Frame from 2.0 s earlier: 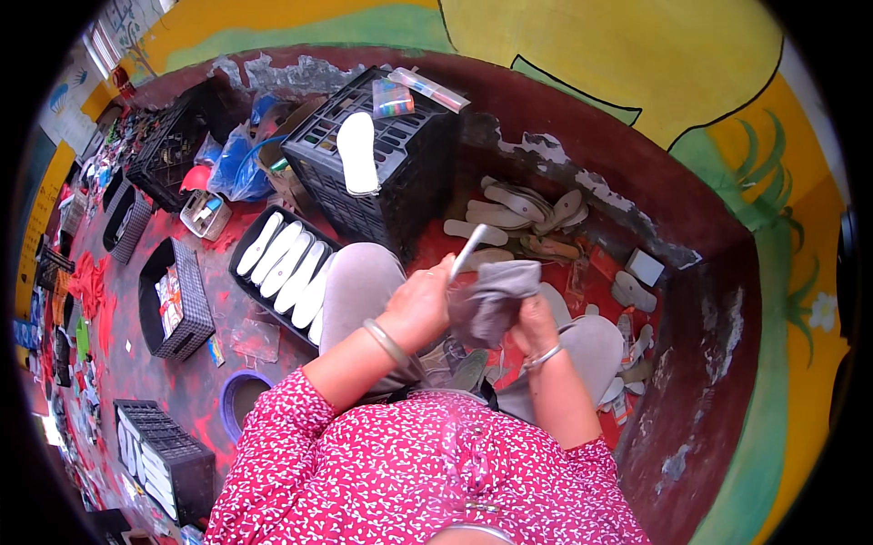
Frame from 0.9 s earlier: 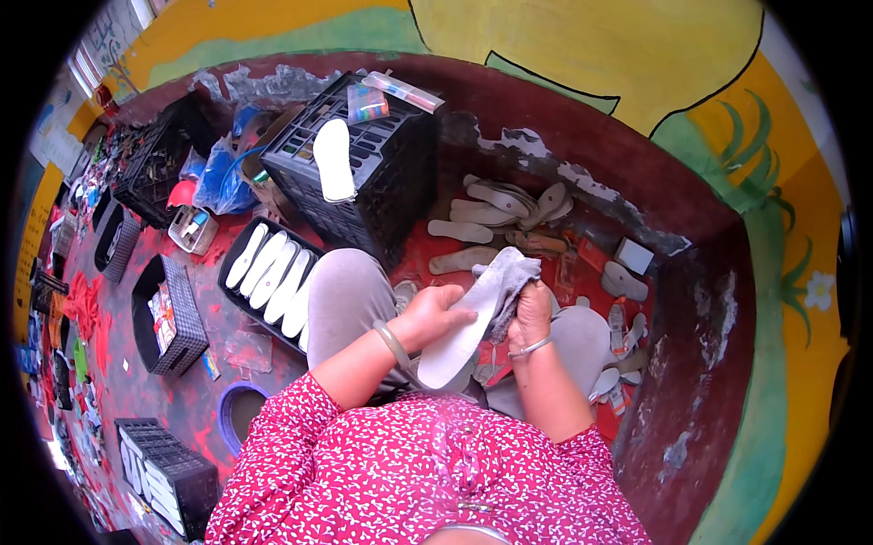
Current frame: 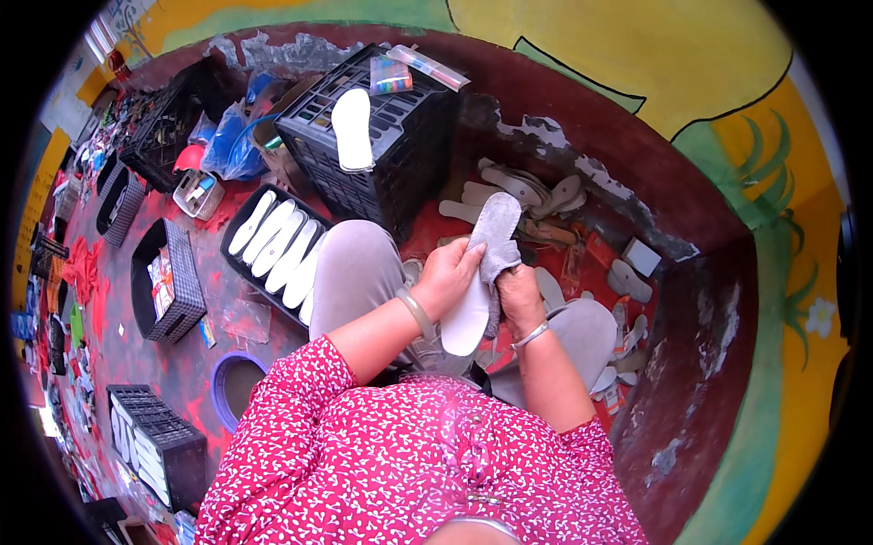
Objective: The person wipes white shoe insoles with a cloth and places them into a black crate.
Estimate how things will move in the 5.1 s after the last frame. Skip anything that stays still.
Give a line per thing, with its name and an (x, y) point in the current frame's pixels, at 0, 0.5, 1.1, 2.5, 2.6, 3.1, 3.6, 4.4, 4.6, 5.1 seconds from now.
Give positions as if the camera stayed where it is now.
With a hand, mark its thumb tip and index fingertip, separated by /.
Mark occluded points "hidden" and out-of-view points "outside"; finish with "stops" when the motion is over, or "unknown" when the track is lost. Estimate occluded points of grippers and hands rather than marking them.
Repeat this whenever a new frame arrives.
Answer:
grey cloth: (499, 264) (471, 289) (472, 318) (480, 311) (478, 311) (473, 307) (484, 312) (492, 323) (487, 312) (488, 296)
white insole: (479, 274) (451, 227) (441, 221) (273, 242) stops
left hand: (481, 250)/(485, 252) (444, 204)/(445, 218) (433, 238)/(438, 236) (286, 248)/(287, 245) (288, 253)/(288, 250) (293, 260)/(294, 257) (294, 256)/(295, 246) (302, 216)/(304, 218) (314, 171)/(325, 183) (356, 159)/(342, 165)
right hand: (490, 258)/(483, 257) (464, 288)/(459, 282) (469, 298)/(462, 291) (477, 294)/(474, 292) (475, 293)/(473, 291) (465, 288)/(464, 285) (479, 294)/(475, 292) (500, 300)/(495, 300) (494, 285)/(485, 293) (501, 280)/(484, 285)

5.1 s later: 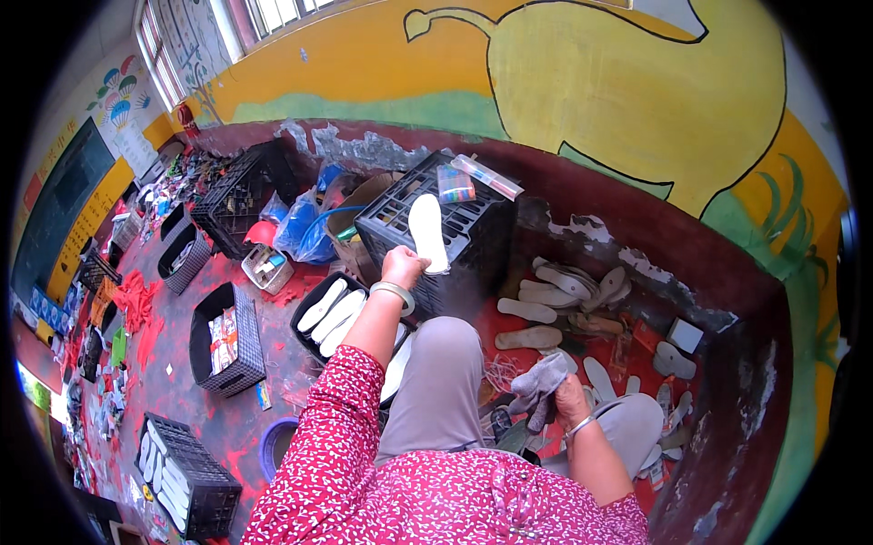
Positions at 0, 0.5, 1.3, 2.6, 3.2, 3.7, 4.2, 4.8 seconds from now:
grey cloth: (542, 381) (538, 385) (535, 388) (533, 388) (550, 381) (583, 381) (563, 390) (544, 385)
white insole with frayed heel: (428, 233) (428, 233) (427, 231) (426, 224) (423, 197) (544, 338) (523, 341) (518, 319)
left hand: (429, 260)/(416, 264) (434, 276)/(429, 250) (435, 274)/(431, 249) (421, 247)/(425, 240) (391, 216)/(396, 205) (487, 320)/(499, 313) (493, 321)/(490, 304) (522, 329)/(529, 327)
right hand: (552, 367)/(538, 372) (549, 369)/(537, 376) (542, 375)/(531, 383) (535, 381)/(529, 385) (564, 362)/(553, 364) (601, 357)/(589, 342) (564, 377)/(560, 364) (542, 373)/(536, 361)

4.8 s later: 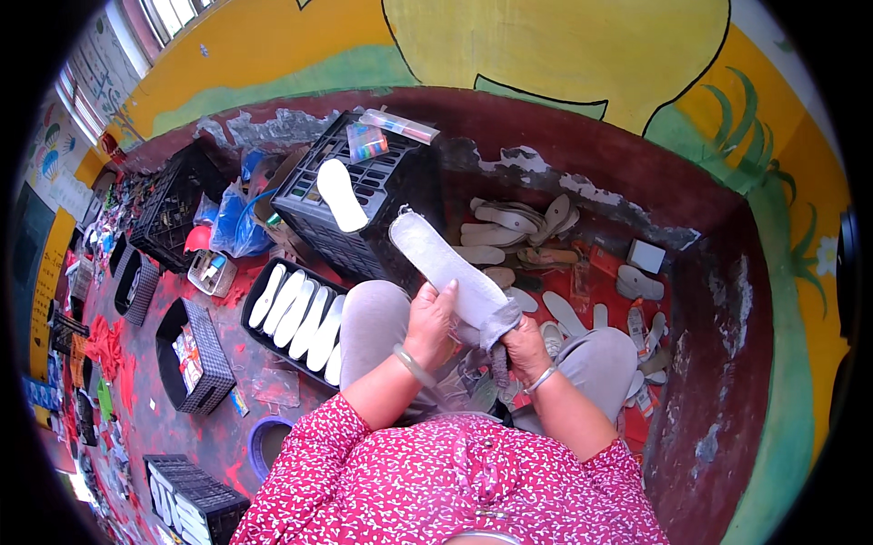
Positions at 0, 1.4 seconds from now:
grey cloth: (495, 335) (552, 301)
white insole with frayed heel: (449, 270) (497, 350)
left hand: (455, 281)/(463, 277) (503, 345)/(505, 344)
right hand: (489, 323)/(481, 311) (553, 288)/(539, 290)

